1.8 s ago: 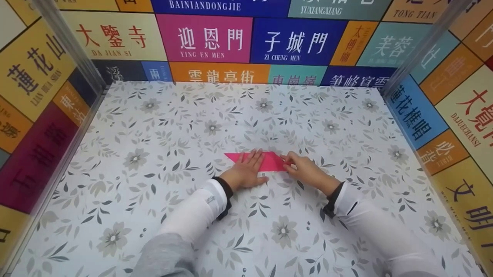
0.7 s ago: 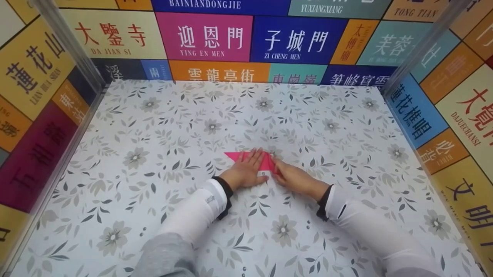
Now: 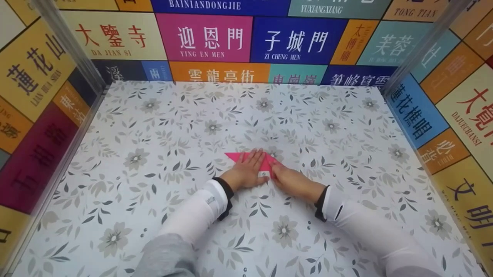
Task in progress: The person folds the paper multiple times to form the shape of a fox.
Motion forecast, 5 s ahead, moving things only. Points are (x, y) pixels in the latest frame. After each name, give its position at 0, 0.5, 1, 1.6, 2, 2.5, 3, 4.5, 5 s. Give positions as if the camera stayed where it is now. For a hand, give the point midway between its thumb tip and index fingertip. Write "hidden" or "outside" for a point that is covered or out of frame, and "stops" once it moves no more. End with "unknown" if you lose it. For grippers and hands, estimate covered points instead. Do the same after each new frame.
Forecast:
right hand: (275, 166) (274, 171) (275, 171) (275, 170) (275, 170) (275, 170) (276, 170) (277, 141) (276, 141)

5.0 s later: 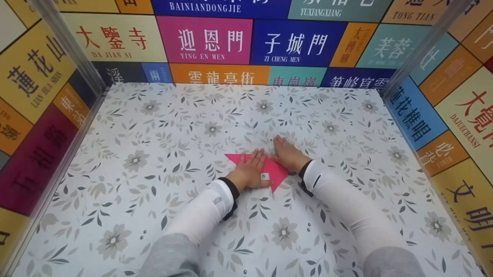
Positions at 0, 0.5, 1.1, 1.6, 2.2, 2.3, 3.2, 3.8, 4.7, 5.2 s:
right hand: (276, 143) (277, 144) (278, 147) (280, 149) (286, 155) (287, 156) (288, 157) (286, 157) (275, 160) (273, 156)

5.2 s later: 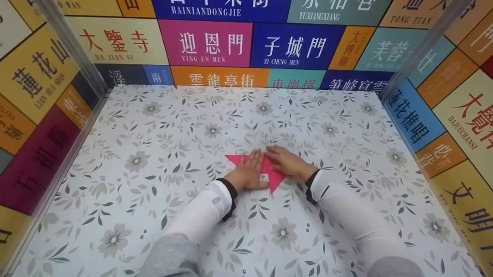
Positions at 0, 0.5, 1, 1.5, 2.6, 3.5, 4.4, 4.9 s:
left hand: (272, 165) (272, 165) (257, 145) (231, 144) (239, 155) (244, 153) (254, 150) (264, 156)

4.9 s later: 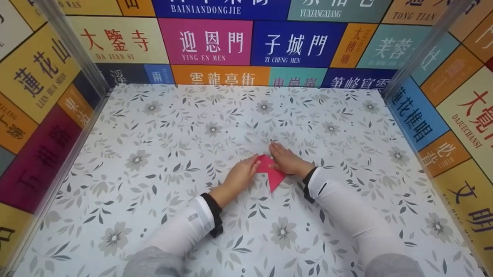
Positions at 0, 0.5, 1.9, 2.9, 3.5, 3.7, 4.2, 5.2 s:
left hand: (264, 155) (270, 164) (274, 177) (268, 169) stops

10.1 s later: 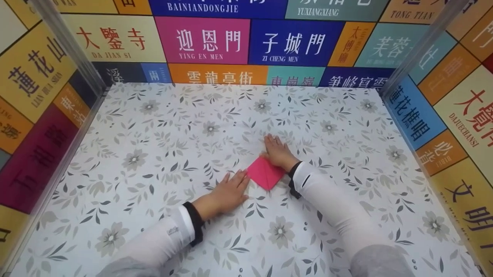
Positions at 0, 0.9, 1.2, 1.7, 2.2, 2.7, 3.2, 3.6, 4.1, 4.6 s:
left hand: (254, 183) (254, 186) (254, 185) (256, 161) (261, 160) stops

